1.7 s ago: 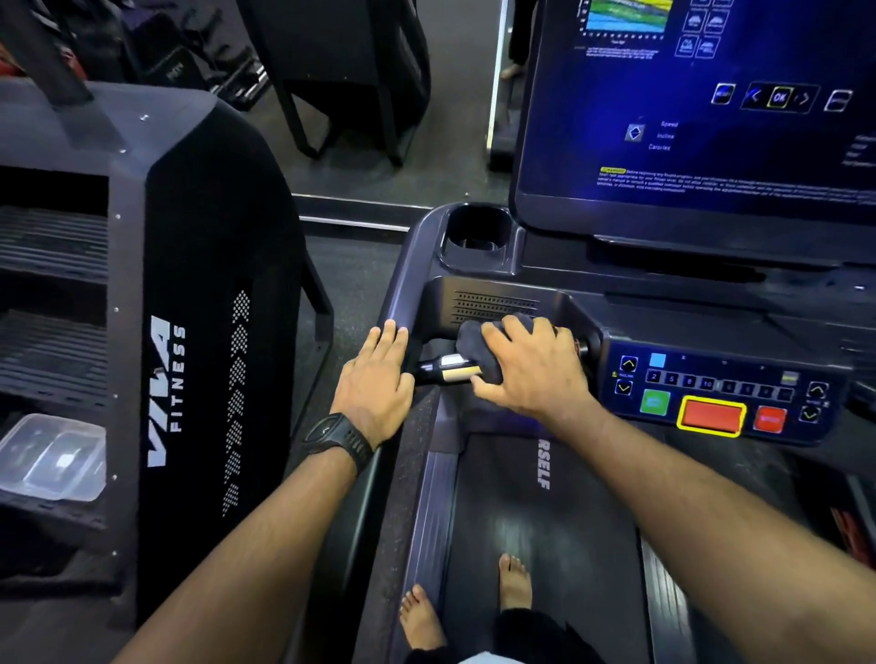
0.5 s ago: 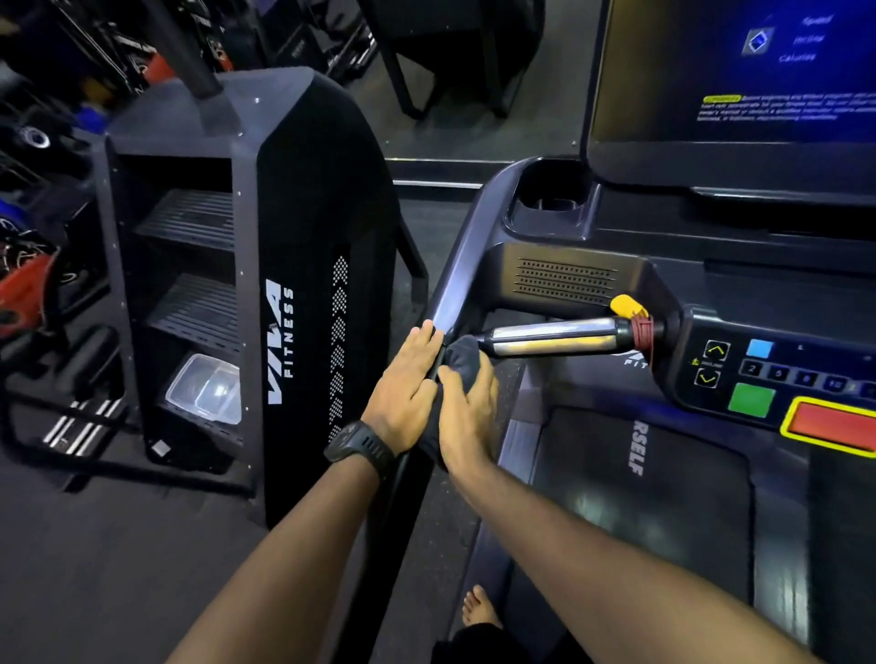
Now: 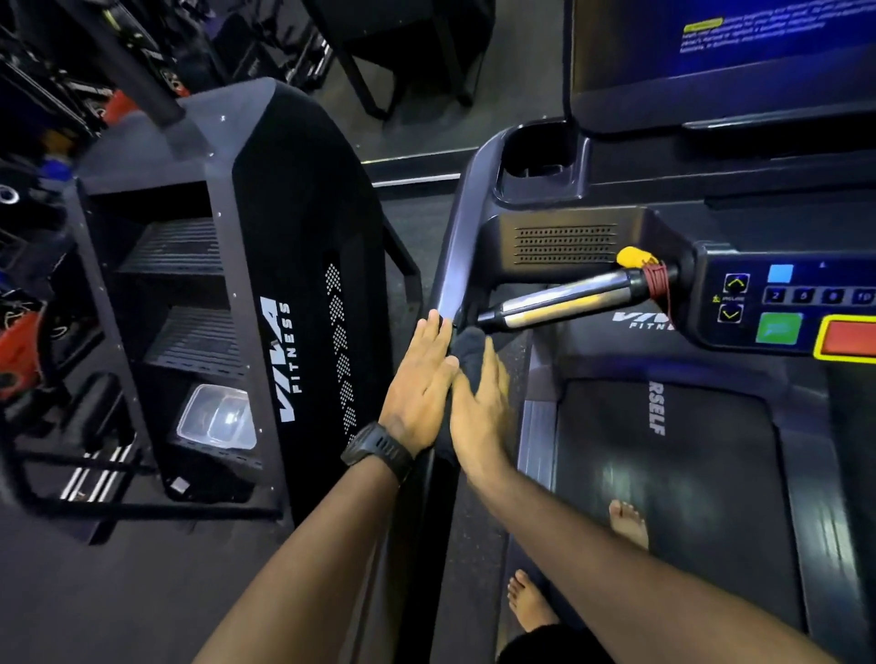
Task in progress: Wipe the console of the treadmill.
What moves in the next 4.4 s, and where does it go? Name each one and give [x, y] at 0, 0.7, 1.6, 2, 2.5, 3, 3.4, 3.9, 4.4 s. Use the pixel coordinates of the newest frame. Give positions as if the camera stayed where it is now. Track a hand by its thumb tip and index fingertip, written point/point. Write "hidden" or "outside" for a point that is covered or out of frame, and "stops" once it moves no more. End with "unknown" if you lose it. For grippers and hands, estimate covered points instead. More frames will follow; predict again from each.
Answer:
dark grey cloth: [467, 361] [461, 365] [464, 398] [463, 386] [470, 420] [465, 402] [468, 431] [456, 433] [465, 456]
left hand: [449, 357]/[447, 316] [451, 367]/[442, 330] [442, 393]/[437, 352] [449, 397]/[436, 357] [446, 413]/[434, 369] [444, 427]/[432, 382] [441, 435]/[431, 387] [433, 443]/[427, 394] [437, 459]/[427, 407]
right hand: [461, 364]/[492, 331] [456, 375]/[483, 337] [455, 404]/[488, 369] [456, 389]/[486, 356] [458, 427]/[489, 397] [459, 406]/[490, 375] [465, 427]/[496, 405] [447, 444]/[482, 407] [461, 451]/[492, 428]

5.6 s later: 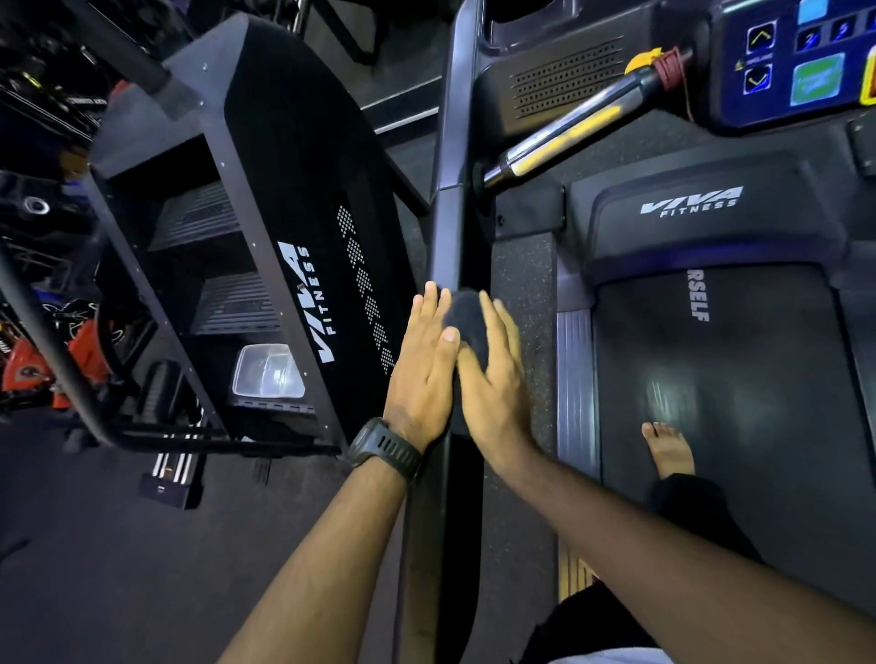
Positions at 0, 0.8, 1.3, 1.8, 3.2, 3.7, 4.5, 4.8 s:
dark grey cloth: [467, 326] [484, 333] [481, 375] [475, 363] [478, 411] [475, 458] [456, 490] [459, 519]
left hand: [451, 327]/[442, 289] [455, 352]/[441, 310] [450, 377]/[439, 331] [449, 389]/[439, 342] [444, 451]/[432, 397] [443, 480]/[431, 419] [434, 508]/[429, 449] [434, 522]/[428, 456]
right hand: [460, 341]/[485, 293] [480, 337]/[507, 305] [471, 386]/[503, 348] [469, 374]/[498, 333] [472, 422]/[502, 382] [464, 472]/[502, 427] [447, 515]/[480, 448] [448, 541]/[485, 476]

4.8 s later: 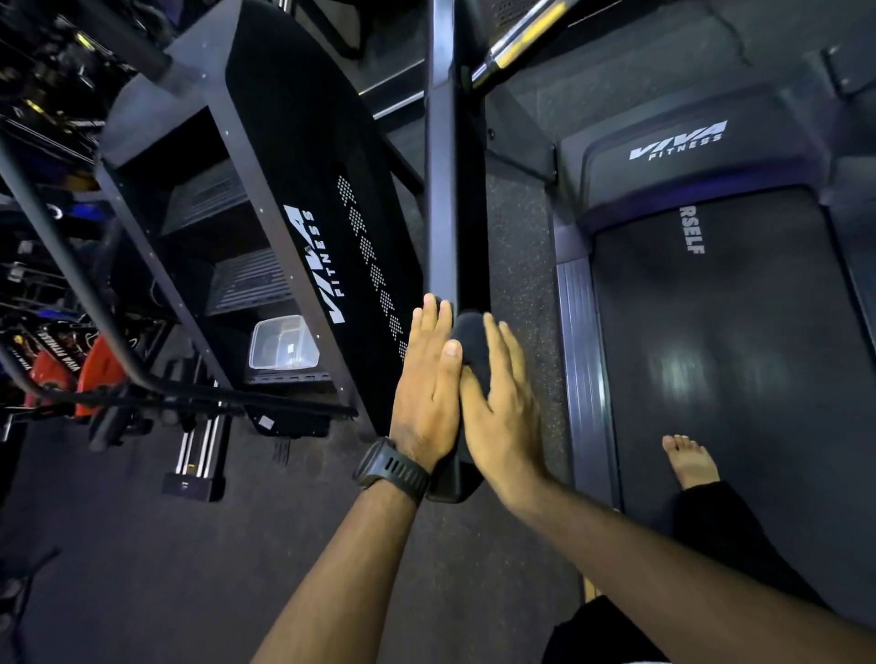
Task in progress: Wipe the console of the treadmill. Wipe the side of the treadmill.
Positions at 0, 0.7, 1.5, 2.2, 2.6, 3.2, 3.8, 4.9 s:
dark grey cloth: [471, 345] [471, 368] [473, 364] [474, 418] [456, 398] [600, 296] outside outside
left hand: [448, 340]/[439, 304] [446, 368]/[438, 327] [450, 390]/[441, 343] [454, 433]/[437, 379] [473, 434]/[467, 439] [582, 266]/[573, 236] outside outside
right hand: [462, 359]/[491, 309] [463, 381]/[492, 332] [471, 375]/[495, 330] [468, 432]/[497, 383] [488, 386]/[498, 338] [616, 253]/[660, 230] outside outside

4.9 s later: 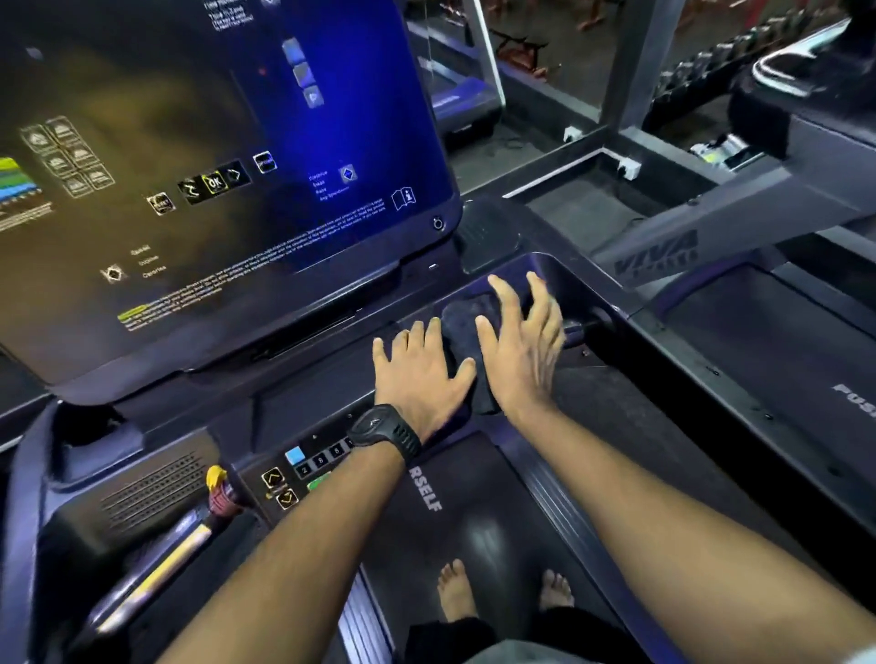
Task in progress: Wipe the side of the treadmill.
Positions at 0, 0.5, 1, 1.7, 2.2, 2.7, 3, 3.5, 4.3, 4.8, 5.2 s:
dark grey cloth: [467, 340] [456, 340] [464, 348] [471, 345] [481, 343] [496, 350] [489, 343] [504, 336] [503, 349] [502, 338] [504, 335]
left hand: [468, 355]/[430, 314] [467, 376]/[429, 314] stops
right hand: [483, 323]/[498, 286] [463, 338]/[468, 333] [456, 329]/[468, 330] [460, 329]/[471, 323] [481, 334]/[486, 332] [468, 317]/[480, 326] [480, 321]/[492, 327] [492, 356]/[501, 322] [484, 313]/[494, 323] [498, 326]/[509, 330] [500, 319]/[508, 324]

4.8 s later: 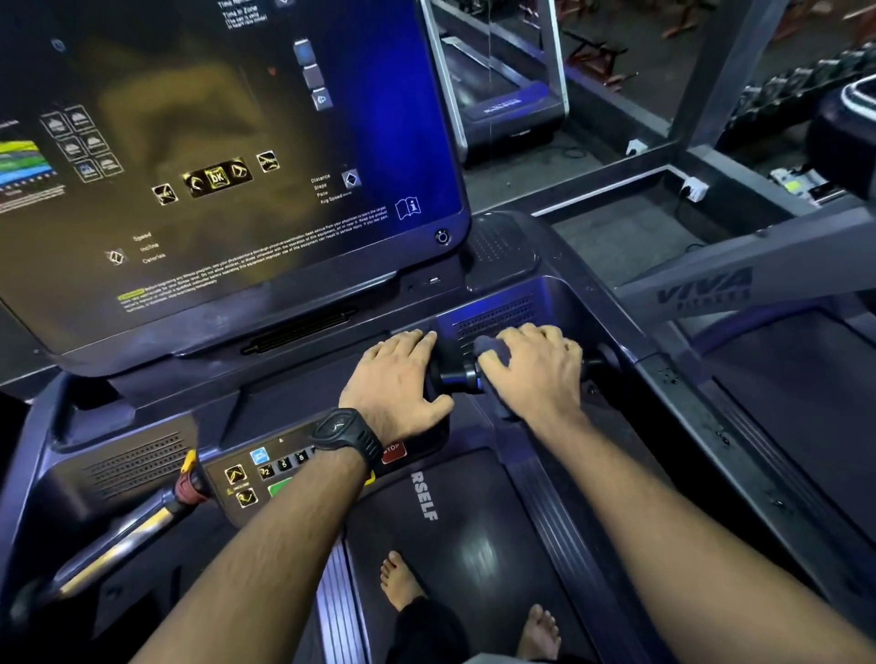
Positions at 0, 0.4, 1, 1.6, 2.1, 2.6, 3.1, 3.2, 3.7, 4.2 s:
dark grey cloth: [494, 364] [498, 362] [501, 357] [510, 355] [510, 352] [522, 358] [525, 376] [520, 355] [538, 373] [532, 365]
right hand: [490, 352]/[505, 356] [493, 345]/[506, 350] [500, 347]/[511, 352] [508, 366]/[519, 342] [508, 354]/[518, 331] [512, 377]/[527, 349] [513, 338]/[525, 350] [519, 350]/[530, 353] [517, 332]/[529, 346] [527, 335]/[538, 345]

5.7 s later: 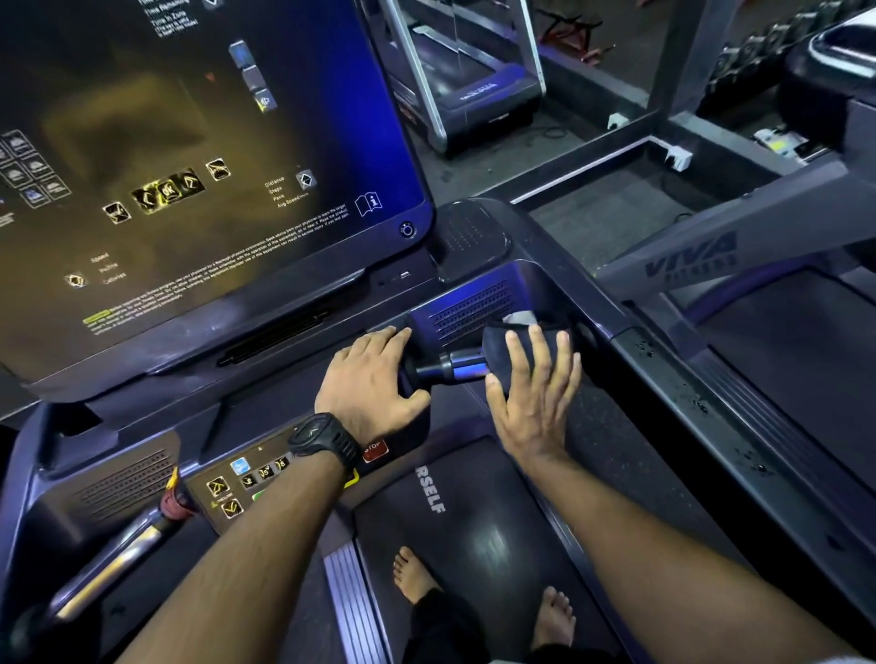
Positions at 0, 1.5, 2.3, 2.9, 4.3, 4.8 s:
dark grey cloth: [515, 350] [489, 338] [461, 357] [442, 357] [482, 288] [492, 274]
left hand: [423, 391]/[403, 332] [422, 390]/[402, 329] [423, 388]/[400, 322] [422, 391]/[402, 325] [389, 312]/[425, 256] [394, 310]/[430, 254]
right hand: [497, 369]/[518, 334] [465, 356]/[491, 328] [454, 402]/[450, 337] [444, 385]/[433, 330] [456, 274]/[505, 298] [472, 266]/[521, 273]

